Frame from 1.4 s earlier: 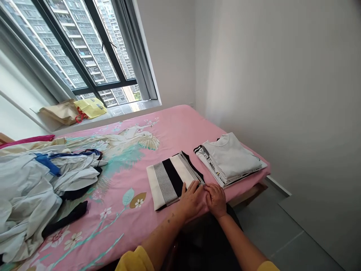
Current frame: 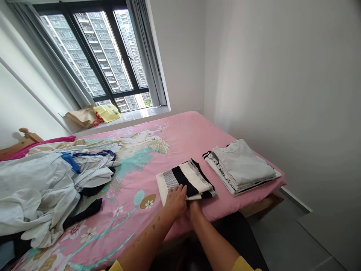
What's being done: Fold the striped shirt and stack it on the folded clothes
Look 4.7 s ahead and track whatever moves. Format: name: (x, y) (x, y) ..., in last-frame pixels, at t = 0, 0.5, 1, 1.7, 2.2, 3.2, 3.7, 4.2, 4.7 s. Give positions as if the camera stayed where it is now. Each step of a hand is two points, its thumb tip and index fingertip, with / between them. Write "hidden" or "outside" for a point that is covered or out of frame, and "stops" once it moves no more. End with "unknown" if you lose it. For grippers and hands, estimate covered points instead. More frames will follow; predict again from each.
black and cream striped shirt: (186, 182) (242, 190) (244, 149) (241, 155) (240, 156) (240, 153) (239, 154) (244, 159) (244, 159)
left hand: (183, 199)/(187, 186) (240, 228)/(246, 198) (236, 156)/(240, 155) (232, 154)/(230, 151) (230, 157)/(228, 158) (221, 147)/(220, 147) (241, 174)/(227, 170) (211, 250)/(209, 244) unknown

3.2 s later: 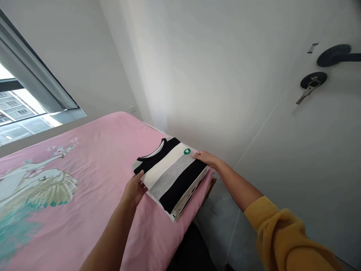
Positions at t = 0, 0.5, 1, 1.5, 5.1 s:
black and cream striped shirt: (170, 172) (169, 176) (171, 189) stops
left hand: (146, 174)/(147, 172) (173, 211)/(161, 203) outside unknown
right hand: (190, 157)/(191, 159) (193, 159)/(194, 157) (154, 216)/(155, 200) outside outside

